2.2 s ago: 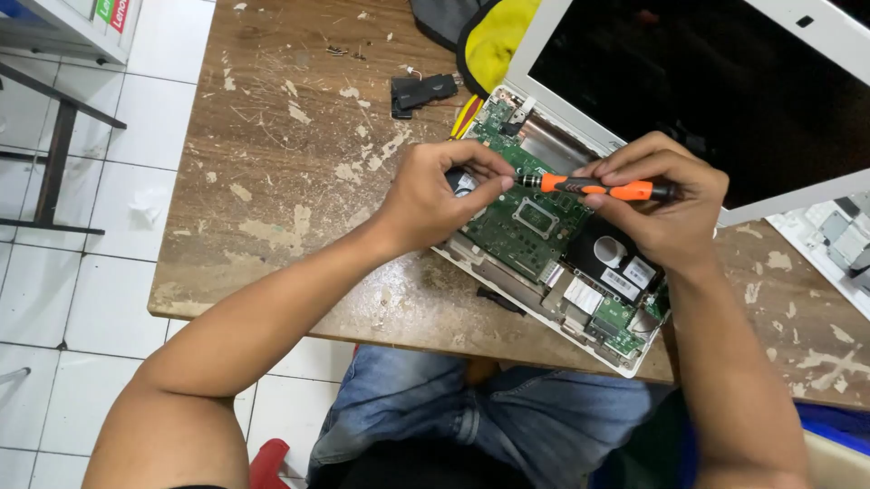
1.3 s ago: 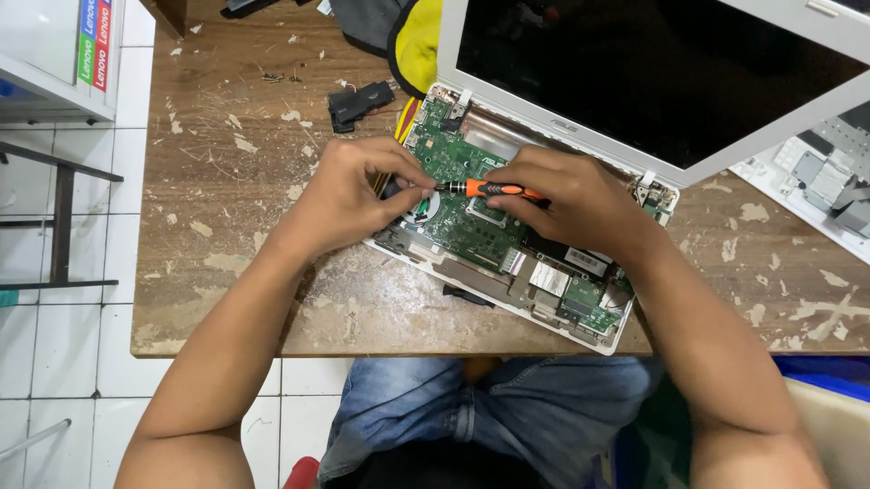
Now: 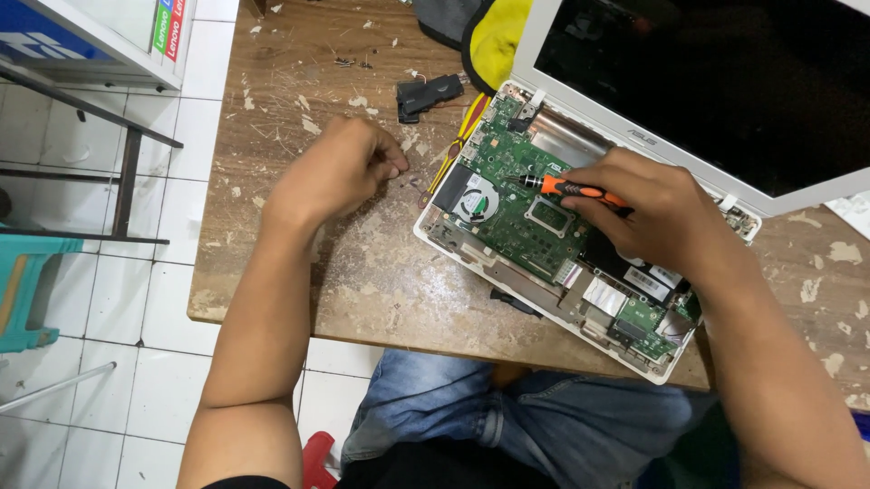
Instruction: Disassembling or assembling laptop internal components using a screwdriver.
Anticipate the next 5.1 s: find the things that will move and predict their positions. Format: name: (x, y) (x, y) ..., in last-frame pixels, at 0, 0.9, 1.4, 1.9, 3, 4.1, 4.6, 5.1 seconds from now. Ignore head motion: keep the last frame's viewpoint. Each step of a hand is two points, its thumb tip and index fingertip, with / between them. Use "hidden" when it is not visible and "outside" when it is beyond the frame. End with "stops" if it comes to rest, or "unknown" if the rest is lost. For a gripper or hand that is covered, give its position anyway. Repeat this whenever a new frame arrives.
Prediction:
orange and black screwdriver: (585, 192) (582, 188) (585, 188) (582, 191) (783, 299) (722, 307) stops
left hand: (384, 171)/(403, 172) (386, 186)/(398, 188) (378, 172)/(389, 178) (488, 196)/(486, 152) (654, 295)/(672, 282) (614, 310)/(638, 284) (608, 303)/(630, 282) (610, 302)/(633, 288)
right hand: (567, 208)/(560, 180) (570, 209)/(561, 178) (572, 207)/(566, 178) (567, 211)/(558, 180) (756, 295)/(854, 268) (700, 300)/(769, 286) (690, 301)/(760, 287) (698, 303)/(770, 292)

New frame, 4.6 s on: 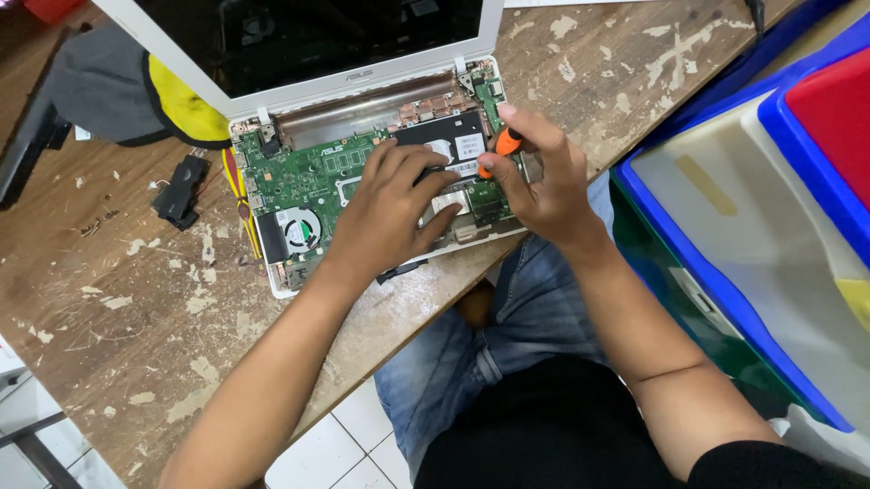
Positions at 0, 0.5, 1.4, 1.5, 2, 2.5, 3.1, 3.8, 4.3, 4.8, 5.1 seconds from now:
orange and black screwdriver: (502, 148) (504, 146) (498, 151) (495, 153) (502, 137) (519, 177) (516, 170) (508, 171) (506, 165) stops
left hand: (456, 210)/(454, 181) (455, 209)/(458, 184) (457, 208)/(459, 178) (457, 201)/(463, 164) (508, 145)/(509, 117) (547, 185)/(549, 162) (521, 183)/(520, 162) (515, 182)/(514, 152) (511, 179)/(514, 144) (521, 174)/(520, 146) (503, 170)/(525, 137)
right hand: (490, 160)/(510, 110) (496, 155)/(519, 107) (473, 166)/(493, 122) (473, 167)/(488, 129) (490, 164)/(504, 111) (525, 192)/(512, 173) (481, 179)/(499, 165) (487, 173)/(505, 169) (487, 166)/(493, 162) (484, 164)/(501, 162) (497, 170)/(493, 168)

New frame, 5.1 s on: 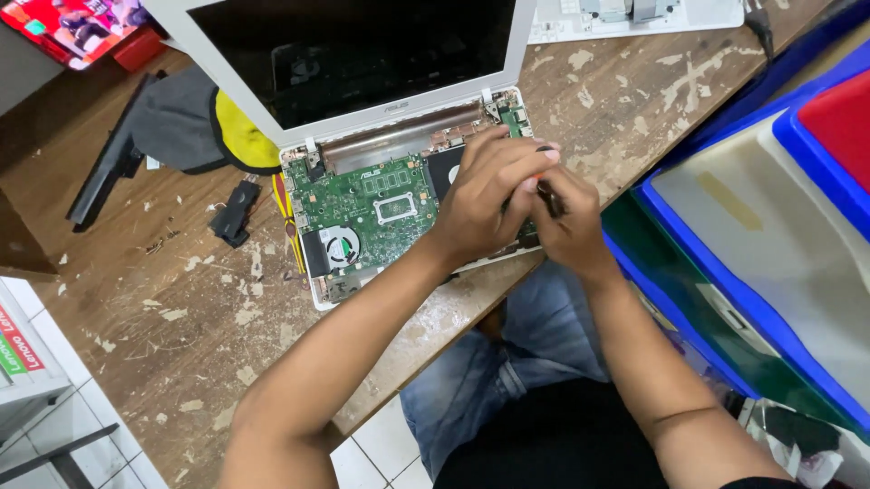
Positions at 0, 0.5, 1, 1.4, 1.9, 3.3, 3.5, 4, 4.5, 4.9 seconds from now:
orange and black screwdriver: (540, 178) (551, 182) (546, 179) (530, 172) stops
left hand: (535, 184)/(556, 153) (550, 198)/(566, 162) (535, 190)/(556, 160) (522, 185)/(546, 149) (528, 177)/(556, 148) (539, 182)/(539, 153) (536, 175)/(538, 154) (535, 176)/(542, 150) (529, 175)/(546, 145) (531, 179)/(551, 146)

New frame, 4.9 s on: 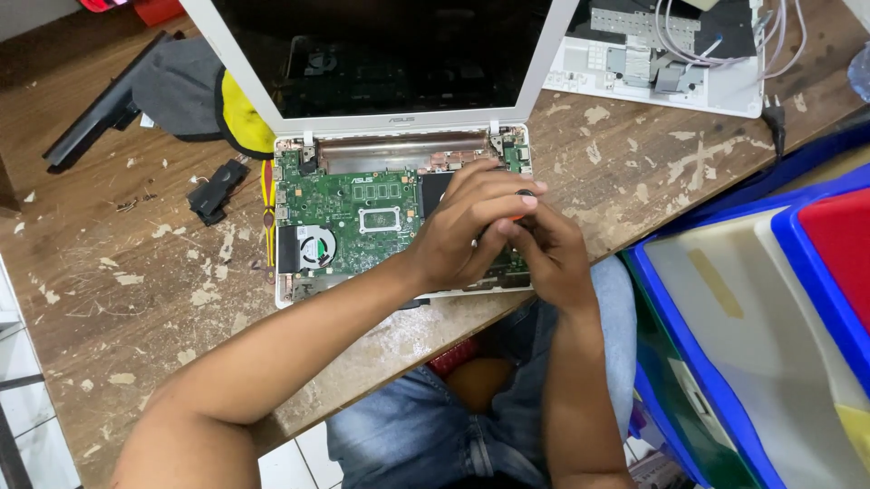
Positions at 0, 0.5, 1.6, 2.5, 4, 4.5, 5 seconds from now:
left hand: (514, 227)/(540, 198) (531, 239)/(529, 207) (530, 238)/(533, 210) (523, 232)/(540, 209) (550, 228)/(570, 216) (549, 221)/(556, 200) (546, 223)/(556, 212)

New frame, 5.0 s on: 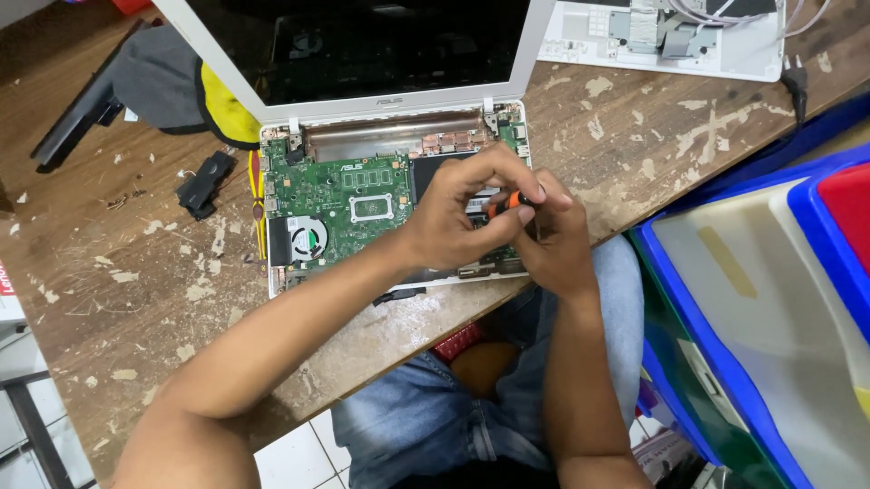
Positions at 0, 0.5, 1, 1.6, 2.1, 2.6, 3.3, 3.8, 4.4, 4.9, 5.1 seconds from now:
left hand: (535, 208)/(544, 196) (523, 188)/(546, 174) (512, 209)/(532, 171) (504, 208)/(522, 175) (511, 228)/(527, 198) (530, 229)/(524, 193) (509, 211)/(524, 180) (502, 213)/(527, 185) (520, 208)/(525, 180) (523, 219)/(517, 184) (501, 216)/(528, 179)

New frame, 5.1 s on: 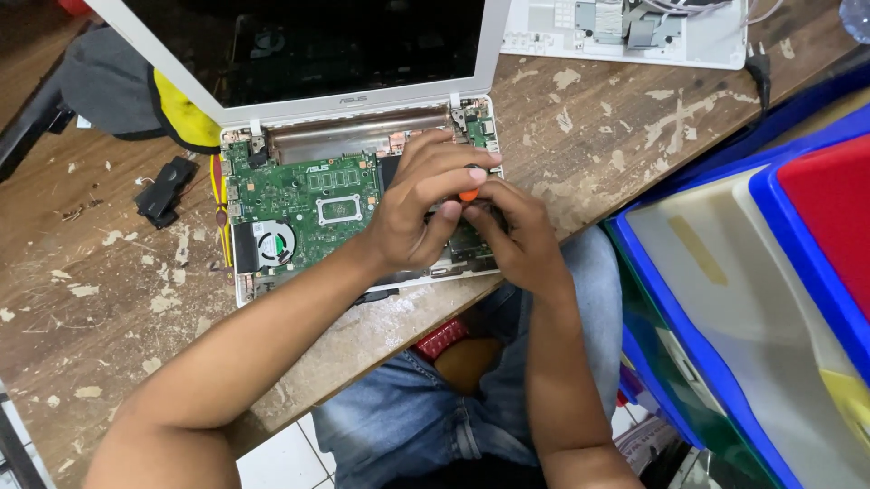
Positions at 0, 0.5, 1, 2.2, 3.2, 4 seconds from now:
left hand: (462, 216)/(489, 176) (467, 205)/(485, 177) (478, 215)/(485, 191) (473, 238)/(481, 198) (474, 207)/(493, 184) (484, 218)/(492, 188)

